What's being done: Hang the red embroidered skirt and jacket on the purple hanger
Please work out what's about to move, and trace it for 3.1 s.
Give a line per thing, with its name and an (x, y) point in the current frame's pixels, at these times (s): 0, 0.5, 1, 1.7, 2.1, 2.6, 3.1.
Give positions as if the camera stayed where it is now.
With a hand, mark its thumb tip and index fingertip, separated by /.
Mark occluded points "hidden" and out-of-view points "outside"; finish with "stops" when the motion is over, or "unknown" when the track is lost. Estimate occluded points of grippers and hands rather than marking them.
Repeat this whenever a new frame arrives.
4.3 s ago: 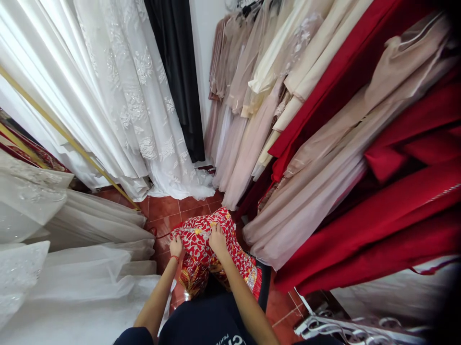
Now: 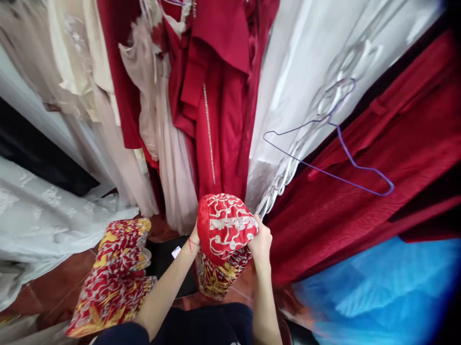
red embroidered skirt: (225, 240) (289, 258) (328, 235) (294, 218) (273, 205) (267, 184) (275, 187)
right hand: (246, 227)/(246, 225) (291, 244)/(294, 251) (342, 242)/(373, 240) (299, 197)/(303, 187) (327, 215)/(323, 212) (269, 204)/(272, 192) (295, 212)/(288, 208)

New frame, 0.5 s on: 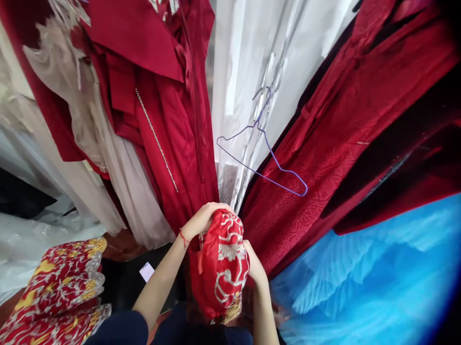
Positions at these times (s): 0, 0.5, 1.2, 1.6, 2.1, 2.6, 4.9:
red embroidered skirt: (220, 266) (245, 240) (230, 223) (222, 210) (218, 189) (221, 192) (238, 194)
left hand: (221, 211)/(229, 209) (240, 189)/(238, 194) (219, 171)/(214, 175) (211, 162)/(206, 165) (214, 151)/(210, 153) (207, 148)/(204, 148) (210, 139)/(210, 137)
right hand: (228, 250)/(231, 257) (257, 245)/(277, 241) (240, 200)/(244, 189) (272, 214)/(271, 211) (221, 209)/(225, 196) (242, 215)/(237, 211) (281, 166)/(279, 169)

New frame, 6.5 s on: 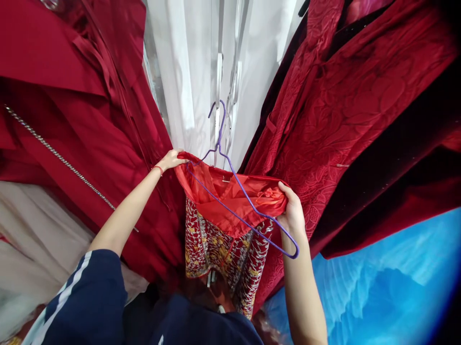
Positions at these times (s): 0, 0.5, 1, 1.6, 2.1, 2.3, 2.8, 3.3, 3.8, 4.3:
red embroidered skirt: (227, 230) (234, 235) (246, 241) (250, 236) (236, 231) (230, 232) (235, 229) (238, 240) (233, 254) (229, 243)
purple wire hanger: (229, 184) (239, 179) (255, 172) (241, 167) (232, 170) (228, 170) (236, 167) (270, 177) (258, 180) (258, 182)
left hand: (191, 161)/(187, 158) (199, 168)/(195, 161) (212, 181)/(204, 177) (197, 178)/(191, 183) (192, 176)/(189, 177) (192, 177)/(188, 179) (187, 175)/(182, 173) (152, 196)/(139, 191) (121, 209)/(120, 200) (125, 213)/(127, 200)

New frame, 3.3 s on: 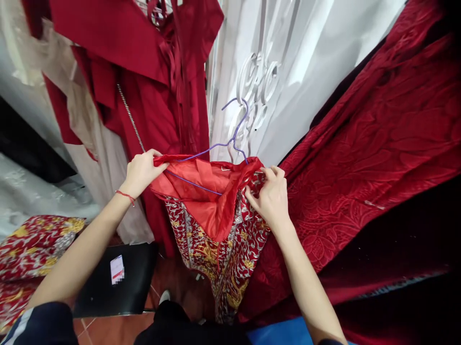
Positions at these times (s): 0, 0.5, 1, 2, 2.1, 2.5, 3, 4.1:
red embroidered skirt: (215, 230) (205, 239) (206, 228) (198, 214) (196, 211) (197, 214) (192, 220) (206, 212)
purple wire hanger: (227, 161) (221, 161) (217, 155) (212, 150) (213, 149) (219, 147) (221, 146) (221, 150)
left hand: (168, 162)/(163, 156) (145, 161)/(149, 157) (146, 166)/(153, 159) (150, 146)/(146, 151) (155, 147)/(151, 152) (199, 146)/(190, 153) (166, 162)/(161, 161) (156, 154)/(165, 146)
right hand: (250, 186)/(253, 166) (235, 206)/(235, 194) (232, 165)/(234, 166) (229, 164)/(230, 149) (230, 164)/(230, 149) (237, 164)/(236, 148) (234, 160)/(237, 150) (238, 159)/(238, 146)

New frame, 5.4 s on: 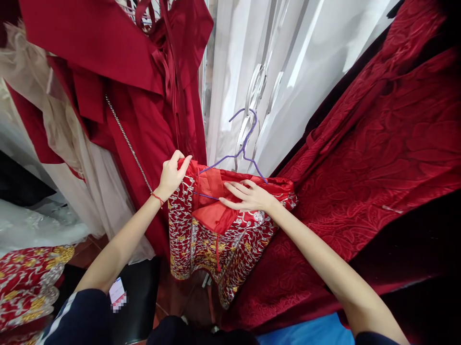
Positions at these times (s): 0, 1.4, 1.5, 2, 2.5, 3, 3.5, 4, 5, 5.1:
red embroidered skirt: (222, 232) (221, 232) (221, 232) (223, 233) (224, 231) (224, 231) (220, 235) (220, 232) (227, 220) (226, 221)
left hand: (191, 158)/(183, 164) (195, 165)/(196, 168) (195, 159)/(197, 165) (205, 119)/(199, 129) (186, 183)/(184, 159) (191, 173)/(183, 159) (201, 162)/(200, 164) (188, 151)/(190, 161) (210, 168)/(203, 171) (210, 169)/(202, 171)
right hand: (231, 202)/(219, 200) (221, 179)/(215, 179) (220, 175)/(216, 176) (217, 173)/(215, 173) (215, 172)/(214, 173) (213, 169)/(212, 170) (212, 170)/(212, 171) (212, 170)/(212, 171) (194, 222)/(197, 227) (192, 222)/(196, 227)

